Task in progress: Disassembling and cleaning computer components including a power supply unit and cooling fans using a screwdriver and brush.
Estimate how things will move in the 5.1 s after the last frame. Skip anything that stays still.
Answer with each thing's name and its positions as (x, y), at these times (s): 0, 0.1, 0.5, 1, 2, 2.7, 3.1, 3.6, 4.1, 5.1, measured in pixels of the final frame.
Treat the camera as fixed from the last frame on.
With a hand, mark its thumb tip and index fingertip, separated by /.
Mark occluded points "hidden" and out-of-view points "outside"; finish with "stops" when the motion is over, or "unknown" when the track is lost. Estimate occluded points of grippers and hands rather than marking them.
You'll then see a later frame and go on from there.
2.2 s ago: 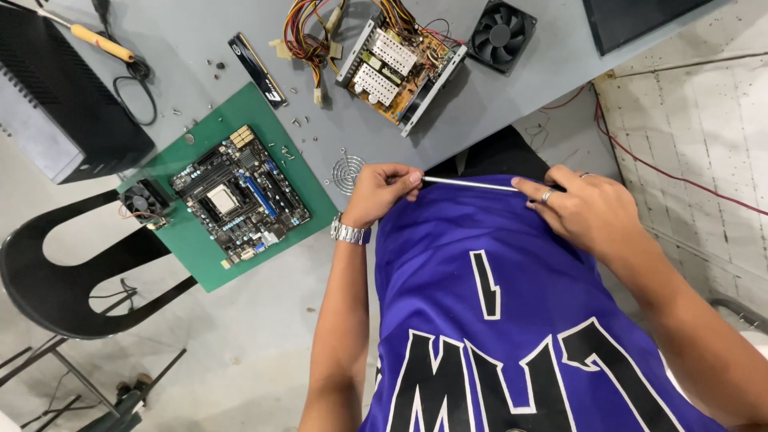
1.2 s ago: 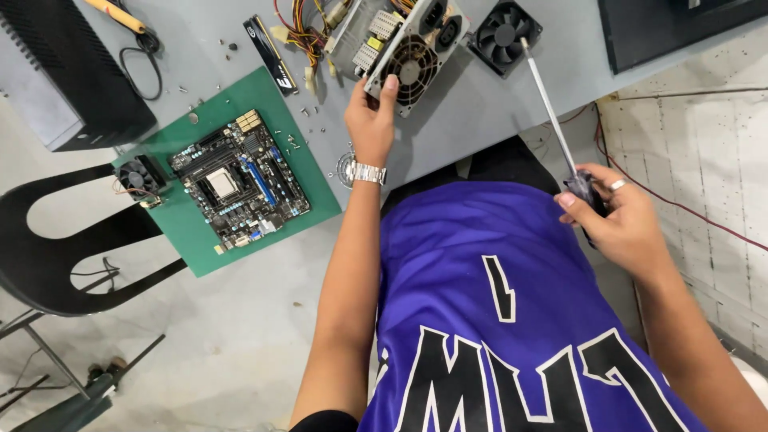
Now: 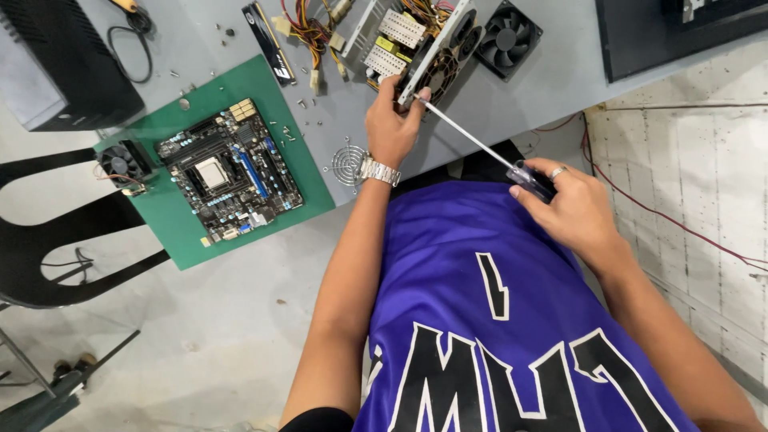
long screwdriver with dark handle: (492, 154) (490, 153) (489, 152) (491, 160) (494, 163) (501, 162) (496, 166) (501, 160) (502, 171) (493, 165)
open power supply unit with wires: (408, 48) (409, 47) (412, 49) (411, 52) (413, 57) (415, 59) (414, 57) (414, 58) (416, 62) (415, 54)
left hand: (425, 91)/(408, 83) (425, 91)/(408, 83) (426, 91)/(411, 85) (430, 95)/(416, 88) (434, 99)/(419, 84) (439, 105)/(424, 86) (444, 101)/(420, 82) (446, 106)/(424, 87) stops
right hand: (517, 191)/(525, 165) (516, 191)/(524, 165) (514, 191)/(523, 165) (515, 192)/(524, 169) (518, 202)/(534, 182) (529, 196)/(542, 174) (518, 205)/(536, 188) (526, 202)/(547, 177) (529, 187)/(537, 192) (521, 180)/(524, 172)

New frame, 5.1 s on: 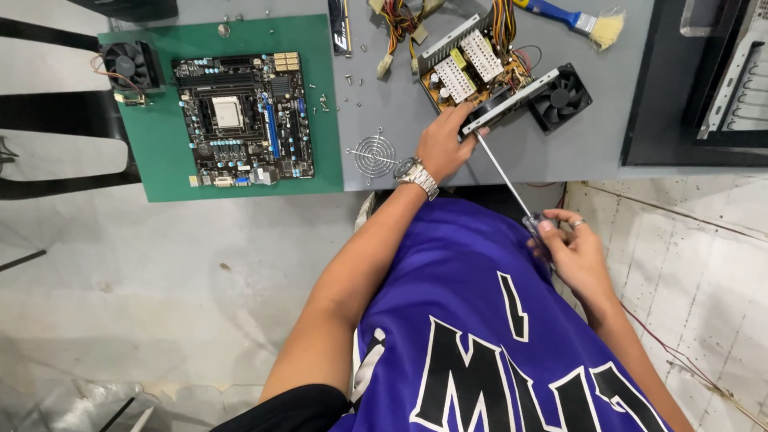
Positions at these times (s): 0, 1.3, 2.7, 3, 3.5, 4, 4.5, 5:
long screwdriver with dark handle: (518, 200) (550, 187) (527, 201) (486, 211) (489, 203) (500, 201) (524, 202) (533, 193)
open power supply unit with wires: (482, 74) (455, 71) (455, 71) (455, 71) (455, 71) (455, 71) (458, 69) (463, 54)
left hand: (487, 133)/(474, 106) (421, 203)/(430, 191) (395, 122)/(392, 121) (411, 145)/(415, 141) (422, 149)/(426, 146) (441, 145)/(443, 148) (459, 143)/(458, 91) (471, 116)/(471, 87)
right hand: (541, 222)/(543, 216) (540, 209)/(547, 222) (526, 243)/(542, 225) (508, 250)/(511, 222) (512, 238)/(515, 211) (523, 239)/(527, 211) (528, 245)/(544, 226) (536, 239)/(552, 221)

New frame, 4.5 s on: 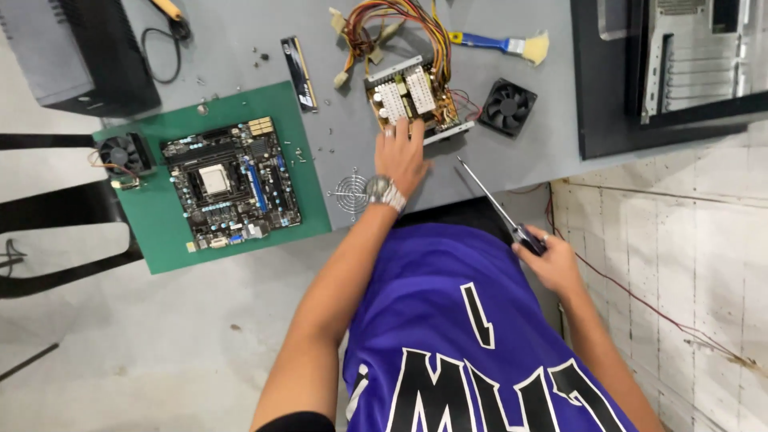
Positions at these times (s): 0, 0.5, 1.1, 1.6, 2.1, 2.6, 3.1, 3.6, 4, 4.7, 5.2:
long screwdriver with dark handle: (502, 210) (505, 200) (499, 185) (497, 185) (496, 182) (504, 199) (500, 198) stops
open power supply unit with wires: (414, 106) (417, 92) (416, 91) (417, 91) (415, 90) (416, 95) (415, 87) (411, 94) (414, 99) (420, 88) (425, 90)
left hand: (430, 169)/(417, 125) (434, 143)/(429, 119) (444, 120)/(429, 99) (445, 120)/(429, 100) (443, 123)/(429, 99) (443, 127)/(435, 106) (445, 127)/(435, 107) (442, 131)/(434, 108) (444, 134)/(435, 112) (446, 129)/(441, 107) (449, 122)/(439, 102)
right hand: (515, 249)/(525, 229) (517, 242)/(528, 222) (514, 227)/(526, 205) (511, 225)/(523, 205) (512, 223)/(522, 200) (521, 209)/(522, 211) (518, 208)/(504, 219) (512, 208)/(504, 215) (506, 218)/(514, 209) (523, 195)/(508, 223) (513, 199)/(512, 208)

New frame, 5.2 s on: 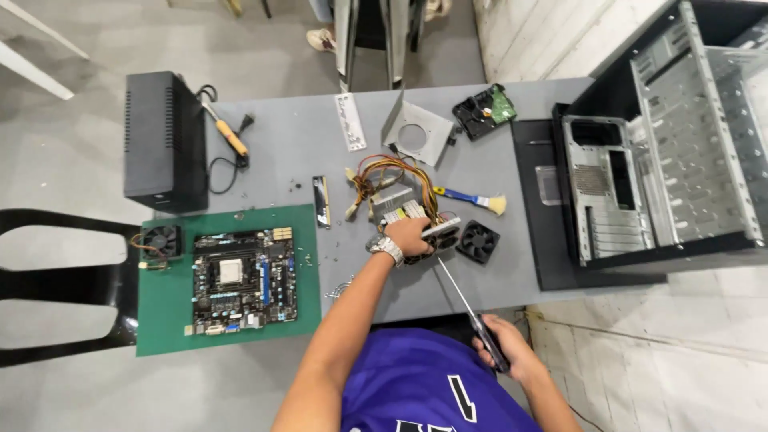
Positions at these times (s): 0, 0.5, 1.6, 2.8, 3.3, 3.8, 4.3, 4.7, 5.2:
long screwdriver with dark handle: (470, 312) (473, 310) (495, 338) (468, 332) (452, 326) (458, 332) (447, 311) stops
left hand: (431, 248)/(425, 233) (433, 250)/(427, 235) (433, 258)/(425, 239) (392, 282)/(393, 283) (399, 295)/(405, 293) (406, 302)/(408, 299) (403, 277)/(397, 247) (402, 268)/(404, 249) (400, 268)/(404, 249)
right hand: (482, 316)/(481, 325) (484, 319)/(487, 312) (489, 359)/(493, 351) (486, 365)/(484, 335) (475, 356)/(467, 326) (479, 356)/(473, 330) (460, 340)/(463, 321) (453, 336)/(457, 319) (453, 333)/(456, 318)

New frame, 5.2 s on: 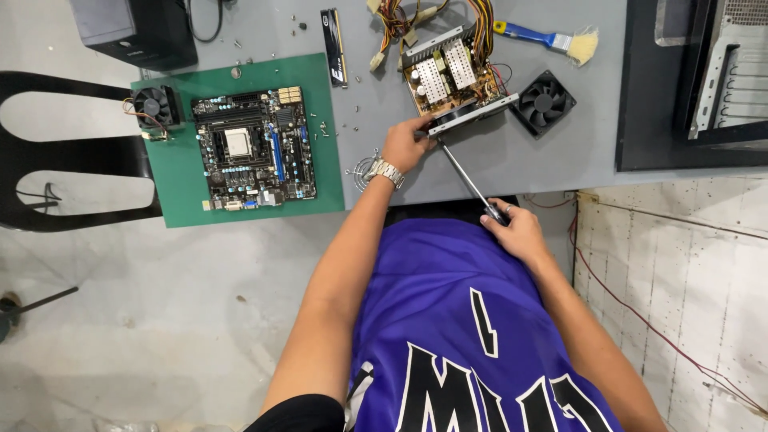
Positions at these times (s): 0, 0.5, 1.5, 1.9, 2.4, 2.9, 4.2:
long screwdriver with dark handle: (476, 190) (470, 188) (500, 196) (503, 190) (490, 189) (493, 199) (482, 200)
open power supply unit with wires: (454, 83) (448, 81) (453, 71) (456, 74) (454, 73) (446, 68) (452, 75)
left hand: (428, 139)/(434, 115) (443, 135)/(437, 116) (457, 119)/(436, 132) (458, 125)/(438, 135) (455, 123)/(438, 134) (457, 125)/(443, 131) (458, 122)/(432, 135)
right hand: (486, 217)/(492, 200) (482, 222)/(498, 203) (515, 199)/(504, 219) (513, 212)/(521, 209) (497, 223)/(514, 209) (496, 224)/(511, 208) (489, 210)/(501, 204)

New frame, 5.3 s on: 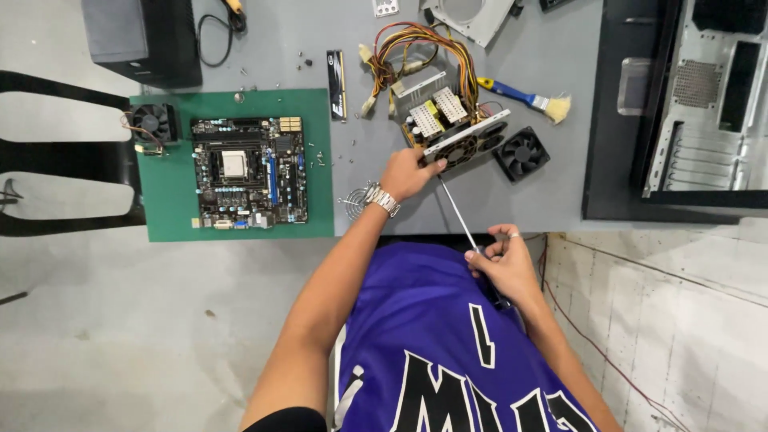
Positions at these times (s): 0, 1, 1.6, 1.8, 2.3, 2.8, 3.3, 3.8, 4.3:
long screwdriver with dark handle: (472, 241) (590, 150) (583, 114) stops
open power supply unit with wires: (446, 122) (433, 138) (439, 141) (438, 142) (438, 161) (434, 162) (438, 161) (443, 159) (436, 162)
left hand: (444, 163)/(427, 171) (420, 188)/(418, 168) (488, 171)/(461, 155) (478, 175)/(459, 169) (475, 189)/(458, 181) (474, 187)/(455, 181) (473, 189)/(457, 182) (464, 172)/(457, 176) (465, 178)/(456, 170)
right hand: (469, 253)/(490, 232) (572, 169)/(592, 158) (538, 153)/(559, 114) (525, 186)/(528, 132) (483, 145)/(494, 119) (456, 132)/(471, 137) (470, 124)/(466, 134) (481, 110)/(479, 130) (510, 33)/(518, 19)

